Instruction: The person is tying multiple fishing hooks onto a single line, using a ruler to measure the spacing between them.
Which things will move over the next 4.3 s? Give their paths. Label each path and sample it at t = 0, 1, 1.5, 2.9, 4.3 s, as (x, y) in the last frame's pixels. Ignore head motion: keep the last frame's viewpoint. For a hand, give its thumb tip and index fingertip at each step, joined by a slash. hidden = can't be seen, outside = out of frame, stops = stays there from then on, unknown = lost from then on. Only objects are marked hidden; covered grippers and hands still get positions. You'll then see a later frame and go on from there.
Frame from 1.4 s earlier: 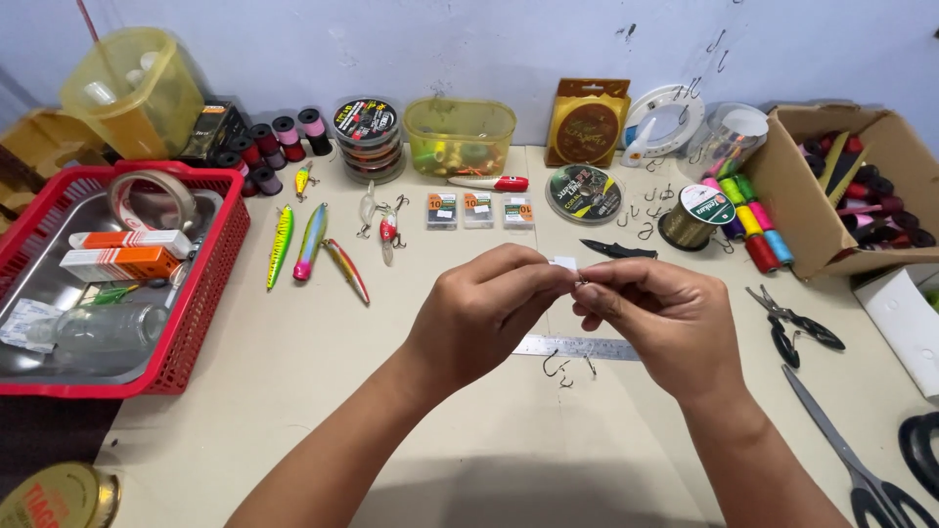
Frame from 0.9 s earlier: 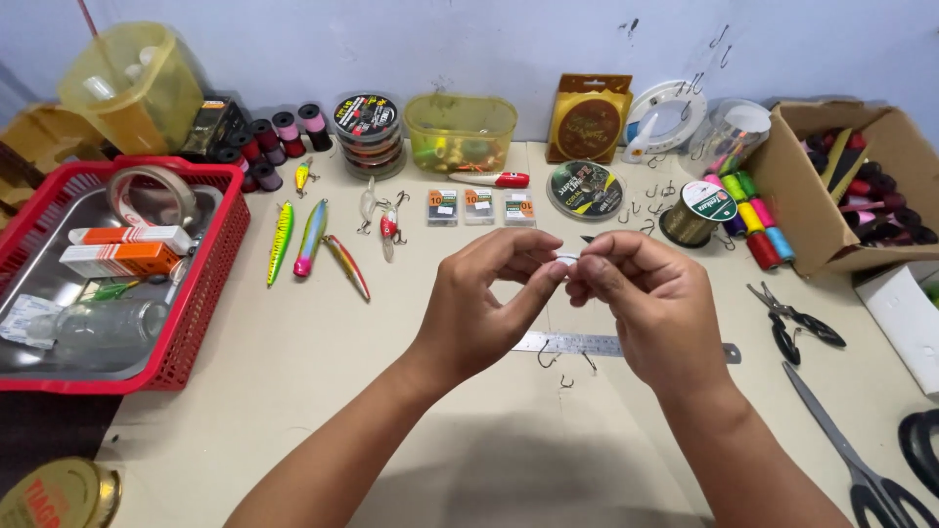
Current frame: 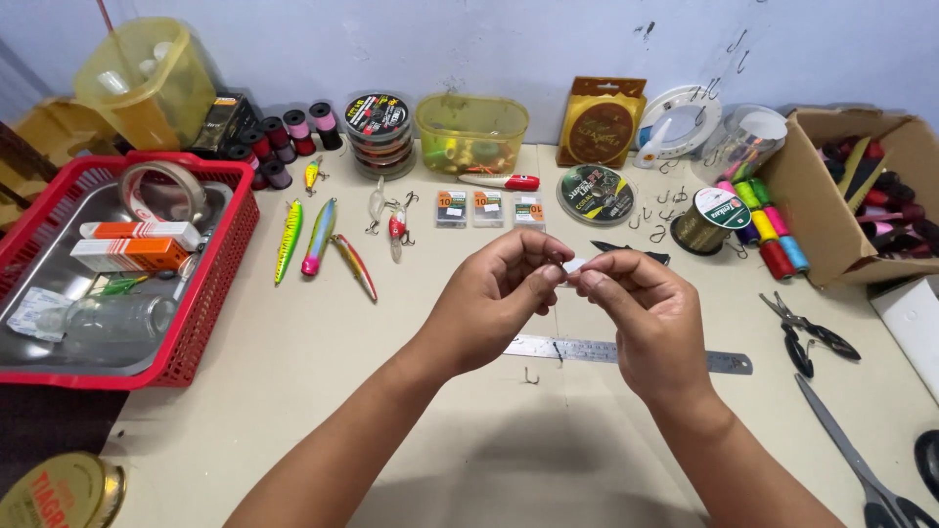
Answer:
fishing line with black hooks: (566, 277) (571, 280) (586, 287) stops
left hand: (556, 271)/(568, 258) (563, 288)/(563, 253) (573, 295)/(581, 295) (569, 286)/(567, 301) (576, 294)/(571, 307)
right hand: (585, 276)/(582, 270) (586, 292)/(581, 266) (602, 281)/(596, 279) (613, 290)/(623, 267) (606, 294)/(606, 288)

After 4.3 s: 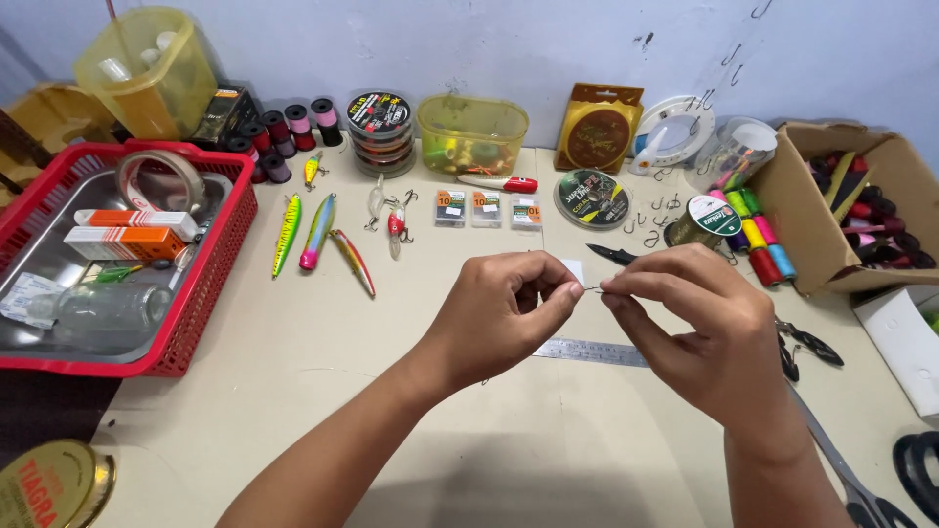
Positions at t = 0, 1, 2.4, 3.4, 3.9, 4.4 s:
fishing line with black hooks: (593, 289) (611, 269) (629, 266) (609, 282) (583, 277) (525, 296)
left hand: (578, 291)/(572, 305) (575, 282)/(577, 281) (569, 279)/(572, 281) (582, 295)/(579, 295) (554, 274)/(568, 267) (501, 290)/(514, 282)
right hand: (607, 292)/(608, 286) (643, 258)/(643, 268) (665, 256)/(662, 262) (639, 272)/(640, 282) (605, 276)/(593, 284) (545, 310)/(536, 300)

